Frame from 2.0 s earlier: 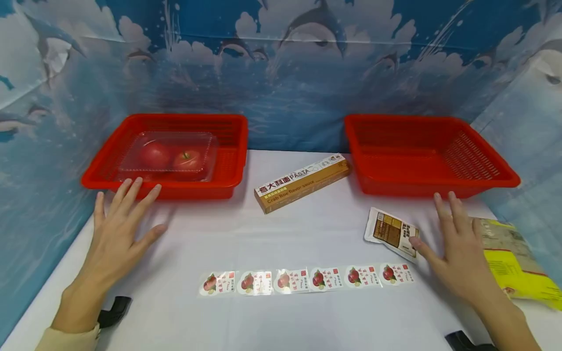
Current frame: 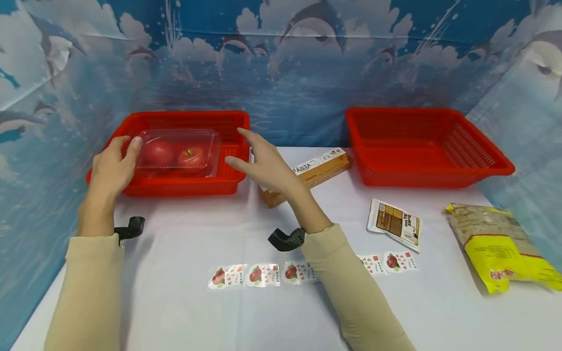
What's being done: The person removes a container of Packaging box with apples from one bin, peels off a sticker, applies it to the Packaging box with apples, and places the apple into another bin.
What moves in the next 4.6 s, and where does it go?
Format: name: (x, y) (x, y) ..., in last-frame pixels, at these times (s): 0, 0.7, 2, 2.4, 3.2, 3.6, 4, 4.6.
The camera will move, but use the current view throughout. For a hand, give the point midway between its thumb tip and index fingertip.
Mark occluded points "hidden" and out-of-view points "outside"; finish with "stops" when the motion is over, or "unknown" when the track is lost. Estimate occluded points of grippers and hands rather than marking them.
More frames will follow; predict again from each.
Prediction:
clear plastic box with two apples: (177, 153) (172, 152) (167, 147) (162, 138) (187, 128) (223, 136) (264, 155) (306, 189)
left hand: (142, 137) (143, 139) (137, 140) (125, 126) (149, 120) (177, 125) (218, 144) (265, 182)
right hand: (241, 144) (211, 161) (214, 147) (214, 131) (253, 118) (294, 130) (333, 152) (372, 185)

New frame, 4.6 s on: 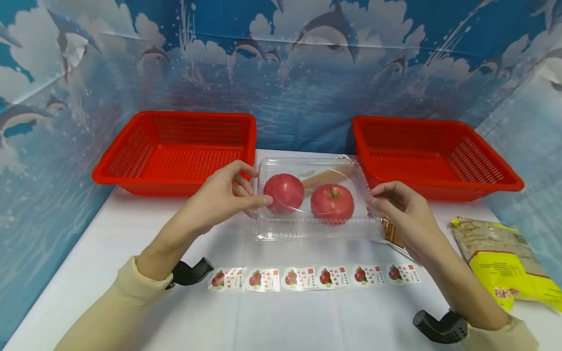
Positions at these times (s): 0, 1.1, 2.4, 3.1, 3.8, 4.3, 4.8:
clear plastic box with two apples: (313, 197) (319, 214) (312, 204) stops
left hand: (272, 188) (283, 209) (280, 201) (246, 211) (234, 241) (225, 257) (216, 266)
right hand: (379, 195) (377, 207) (365, 204) (370, 196) (313, 243) (258, 265) (226, 267)

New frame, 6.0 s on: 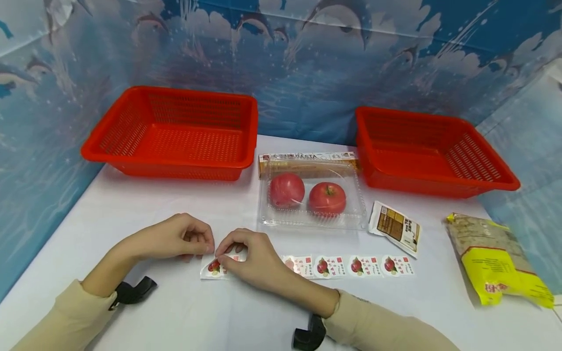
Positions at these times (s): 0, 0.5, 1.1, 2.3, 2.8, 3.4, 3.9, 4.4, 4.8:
apple label sticker: (220, 264) (220, 267) (221, 267) (236, 258) (286, 201) (309, 185) stops
right hand: (227, 257) (227, 257) (226, 257) (246, 246) (305, 191) (328, 175) (330, 174) (332, 171) (328, 178)

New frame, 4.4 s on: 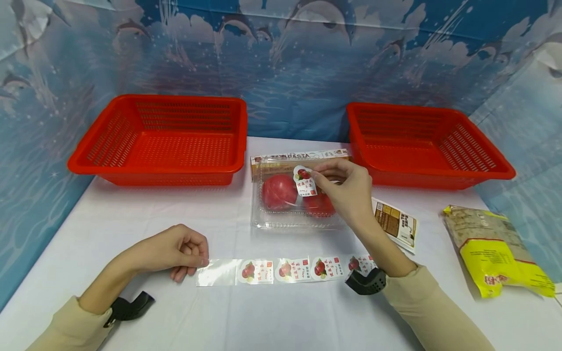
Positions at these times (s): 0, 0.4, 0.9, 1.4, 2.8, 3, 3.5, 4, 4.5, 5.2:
left hand: (213, 267) (213, 267) (214, 267) (215, 267) (214, 266) (214, 265) (211, 264) (214, 255) (249, 214) (270, 198)
right hand: (322, 170) (319, 177) (320, 177) (317, 182) (315, 189) (308, 188) (318, 194) (333, 196) (354, 181) (358, 190)

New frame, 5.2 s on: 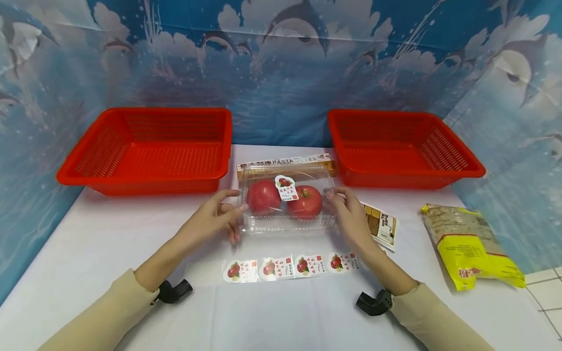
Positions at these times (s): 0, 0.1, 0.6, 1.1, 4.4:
clear plastic box with two apples: (287, 200) (287, 200) (285, 199) (290, 188) (398, 147)
apple label sticker: (286, 188) (286, 188) (282, 187) (289, 175) (393, 141)
left hand: (254, 201) (254, 202) (250, 200) (251, 189) (373, 140)
right hand: (338, 191) (338, 193) (336, 191) (346, 179) (440, 145)

